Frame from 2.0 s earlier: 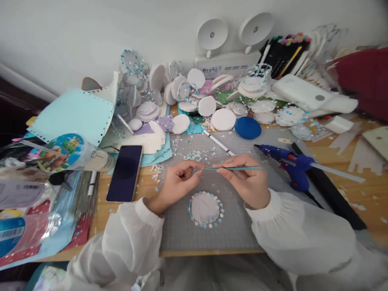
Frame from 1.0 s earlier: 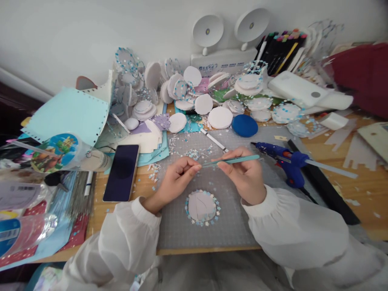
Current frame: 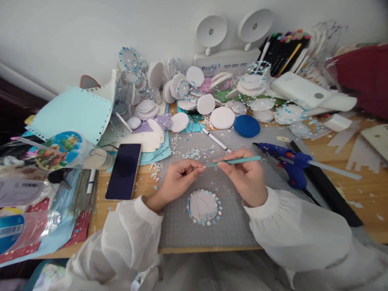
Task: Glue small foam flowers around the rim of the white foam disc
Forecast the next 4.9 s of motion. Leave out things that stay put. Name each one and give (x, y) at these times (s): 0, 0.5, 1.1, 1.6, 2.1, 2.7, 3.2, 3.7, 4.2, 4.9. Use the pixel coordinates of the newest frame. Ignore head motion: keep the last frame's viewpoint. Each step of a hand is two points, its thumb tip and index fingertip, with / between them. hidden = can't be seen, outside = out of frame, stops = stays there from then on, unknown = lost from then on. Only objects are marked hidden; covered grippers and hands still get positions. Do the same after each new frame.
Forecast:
teal tweezers: (235, 161) (236, 162) (233, 160) (235, 157) (235, 158) (208, 212) (176, 186) (178, 189) (180, 190) (185, 193)
blue hot glue gun: (289, 160) (289, 160) (289, 160) (289, 160) (289, 160) (289, 160) (289, 160) (288, 161) (303, 130) (251, 155)
left hand: (204, 169)/(205, 171) (204, 170)/(205, 170) (204, 171)/(205, 171) (204, 172)/(205, 171) (201, 171)/(197, 177) (200, 175)/(194, 191) (192, 169)/(189, 180) (196, 176)/(191, 186) (197, 176)/(193, 186) (202, 178)/(196, 189)
right hand: (220, 163)/(225, 162) (221, 164)/(227, 161) (220, 162)/(225, 162) (225, 156)/(230, 158) (225, 157)/(229, 158) (209, 200)/(203, 212) (227, 197)/(212, 198) (280, 176)/(297, 172) (270, 146)/(293, 139) (240, 163)/(249, 165)

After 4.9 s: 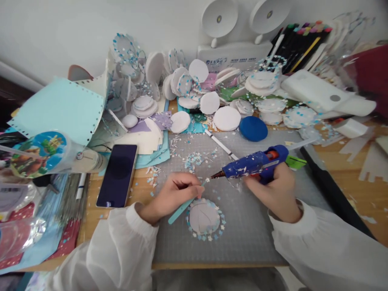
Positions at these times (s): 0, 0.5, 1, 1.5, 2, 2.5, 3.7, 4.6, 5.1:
blue hot glue gun: (259, 164) (259, 165) (258, 166) (259, 166) (259, 166) (261, 165) (266, 165) (286, 172) (307, 164)
right hand: (247, 172)/(257, 175) (245, 172)/(255, 176) (246, 172)/(258, 177) (246, 173)/(257, 179) (246, 171)/(258, 177) (247, 173)/(259, 179) (247, 172)/(257, 177) (251, 173)/(263, 179) (292, 176)/(305, 163)

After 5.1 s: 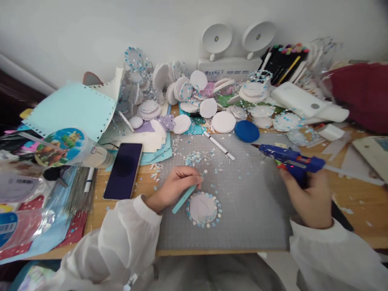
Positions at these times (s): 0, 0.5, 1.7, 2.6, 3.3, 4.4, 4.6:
teal tweezers: (186, 196) (188, 196) (240, 160) (228, 171) (226, 171) (228, 173) (228, 175)
blue hot glue gun: (292, 161) (283, 165) stops
small pale foam flower: (205, 171) (205, 170) (214, 175) (205, 191) stops
left hand: (203, 179)/(199, 190) (203, 178)/(201, 189) (199, 191)/(189, 200) stops
right hand: (280, 171)/(291, 160) (292, 208)/(296, 202) (230, 163)/(234, 163) (218, 179)/(220, 177) (218, 176)/(220, 174) (219, 178)/(221, 176) (219, 181)/(220, 179)

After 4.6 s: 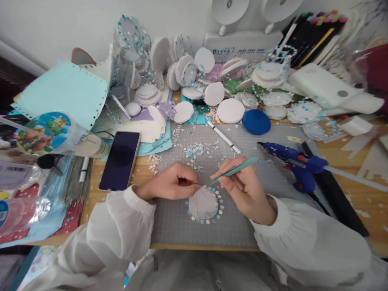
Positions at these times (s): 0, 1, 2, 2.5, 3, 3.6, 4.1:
teal tweezers: (233, 171) (238, 172) (228, 167) (225, 165) (224, 165) (240, 149) (235, 163)
right hand: (222, 177)/(224, 174) (226, 179)/(229, 175) (218, 172)/(219, 170) (215, 171)/(217, 169) (214, 171)/(217, 169) (237, 151)/(237, 148) (237, 169)/(231, 162)

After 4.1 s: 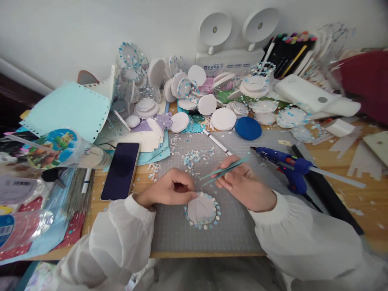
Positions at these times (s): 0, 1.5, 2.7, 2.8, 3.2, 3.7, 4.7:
teal tweezers: (226, 169) (226, 172) (220, 175) (222, 175) (220, 177) (221, 179) (227, 166)
left hand: (199, 199)/(186, 202) (193, 176)/(191, 180) (179, 157)/(180, 161) (180, 157)/(183, 162) (181, 158)/(188, 152) (184, 173)/(183, 143) (200, 179)/(200, 175)
right hand: (227, 174)/(224, 168) (218, 179)/(218, 173) (212, 178)/(209, 177) (214, 177)/(211, 176) (213, 180)/(210, 178) (211, 180)/(209, 181) (221, 163)/(223, 168)

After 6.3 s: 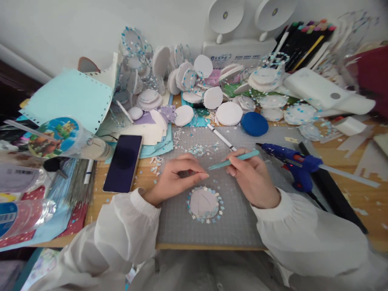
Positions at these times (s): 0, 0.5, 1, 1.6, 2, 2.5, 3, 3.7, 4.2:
teal tweezers: (235, 160) (240, 168) (235, 164) (241, 162) (238, 164) (250, 160) (250, 217) (249, 230) (205, 217)
small blue foam flower: (206, 171) (205, 175) (205, 174) (205, 171) (205, 172) (211, 158) (214, 170) (217, 180) hidden
left hand: (207, 178)/(207, 177) (208, 181)/(205, 180) (209, 182)/(206, 181) (205, 175)/(207, 176) (206, 177)/(204, 178) (200, 164)/(204, 180) (180, 150)/(193, 134) (190, 164)/(194, 141) (202, 178)/(194, 195)
right hand: (230, 158)/(231, 162) (229, 169)/(230, 168) (227, 165)/(226, 164) (232, 163)/(232, 161) (228, 166)/(228, 165) (237, 161)/(237, 159) (233, 196)/(225, 209) (239, 214)/(231, 219) (203, 204)/(197, 202)

